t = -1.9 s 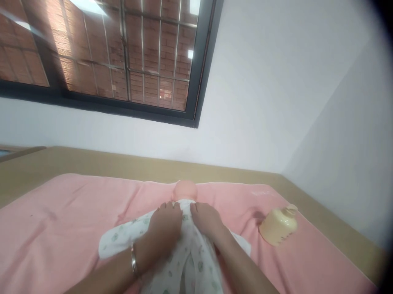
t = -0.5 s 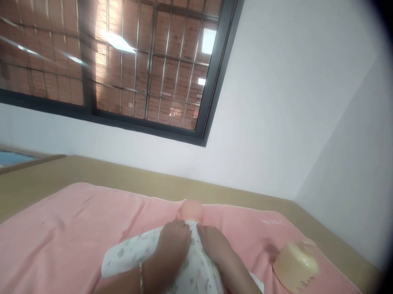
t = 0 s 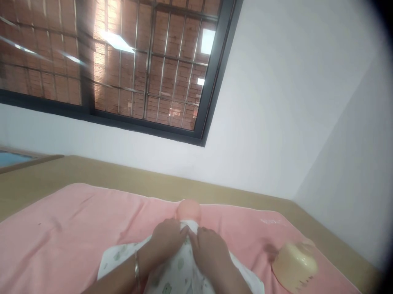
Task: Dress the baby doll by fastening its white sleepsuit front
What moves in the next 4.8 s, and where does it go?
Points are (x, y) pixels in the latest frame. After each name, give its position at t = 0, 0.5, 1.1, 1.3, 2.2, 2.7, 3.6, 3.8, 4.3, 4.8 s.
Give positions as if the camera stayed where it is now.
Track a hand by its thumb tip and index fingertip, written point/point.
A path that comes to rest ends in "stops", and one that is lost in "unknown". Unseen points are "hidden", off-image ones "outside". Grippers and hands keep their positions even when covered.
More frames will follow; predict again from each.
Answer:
baby doll in white patterned sleepsuit: (184, 263) (186, 265) (186, 269) (187, 270) (186, 270) (186, 271) (187, 271) (186, 271) (185, 272) (188, 269)
left hand: (186, 226)/(182, 237) (189, 227)/(184, 238) (188, 224)/(181, 232) (188, 223)/(182, 233) (188, 223)/(182, 232) (189, 224)/(182, 233) (189, 223)/(183, 232) (188, 223)/(182, 232) (183, 235)/(182, 241) (185, 232)/(180, 240)
right hand: (194, 228)/(197, 240) (197, 221)/(198, 236) (197, 222)/(198, 238) (198, 222)/(198, 239) (198, 222)/(200, 239) (198, 222)/(200, 239) (198, 222)/(201, 238) (198, 222)/(200, 237) (189, 234)/(190, 233) (195, 225)/(196, 240)

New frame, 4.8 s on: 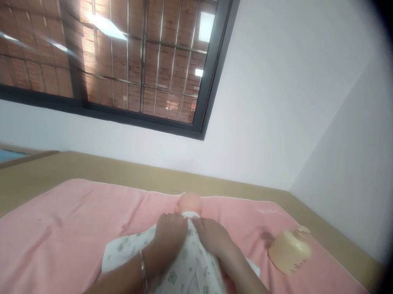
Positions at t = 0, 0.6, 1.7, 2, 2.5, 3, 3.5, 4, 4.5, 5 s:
left hand: (185, 224)/(181, 232) (187, 230)/(184, 230) (183, 225)/(180, 232) (182, 229)/(180, 233) (185, 225)/(183, 231) (187, 217)/(183, 223) (187, 217)/(184, 223) (187, 217)/(184, 224) (187, 217)/(183, 224) (185, 219)/(181, 228)
right hand: (196, 217)/(197, 230) (197, 215)/(196, 231) (197, 221)/(198, 232) (198, 220)/(199, 233) (196, 222)/(196, 230) (197, 215)/(198, 222) (197, 215)/(198, 223) (197, 215)/(198, 223) (197, 215)/(198, 223) (196, 216)/(198, 229)

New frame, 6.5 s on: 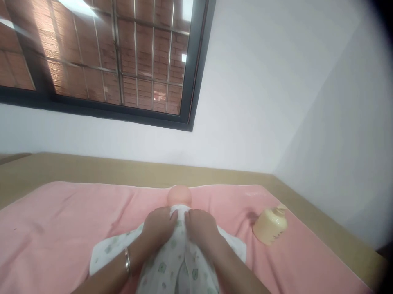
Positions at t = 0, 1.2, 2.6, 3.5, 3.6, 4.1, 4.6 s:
baby doll in white patterned sleepsuit: (179, 244) (183, 266) (183, 261) (183, 255) (183, 253) (182, 252) (181, 243)
right hand: (190, 220)/(189, 223) (191, 213)/(194, 221) (190, 211)/(193, 218) (190, 211)/(193, 218) (190, 210)/(193, 218) (185, 205)/(189, 217) (187, 209)/(188, 219)

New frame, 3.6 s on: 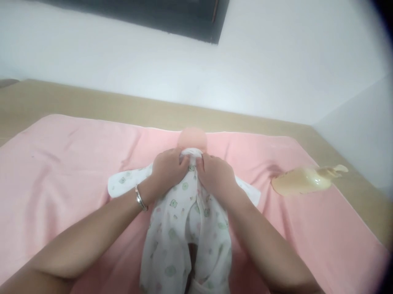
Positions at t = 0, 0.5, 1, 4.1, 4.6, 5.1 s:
baby doll in white patterned sleepsuit: (190, 197) (188, 195) (188, 188) hidden (184, 166) (185, 175)
left hand: (185, 157)/(180, 164) (183, 157)/(179, 164) (178, 164)/(178, 167) unknown
right hand: (199, 159)/(202, 166) (193, 153)/(197, 164) (196, 157)/(196, 166) unknown

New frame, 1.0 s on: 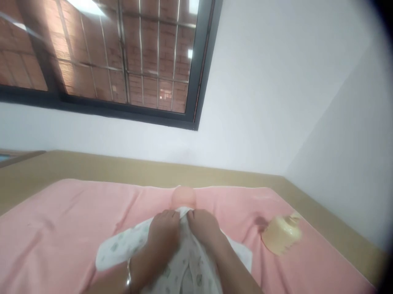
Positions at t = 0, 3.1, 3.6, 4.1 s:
baby doll in white patterned sleepsuit: (185, 248) hidden (182, 223) (183, 233)

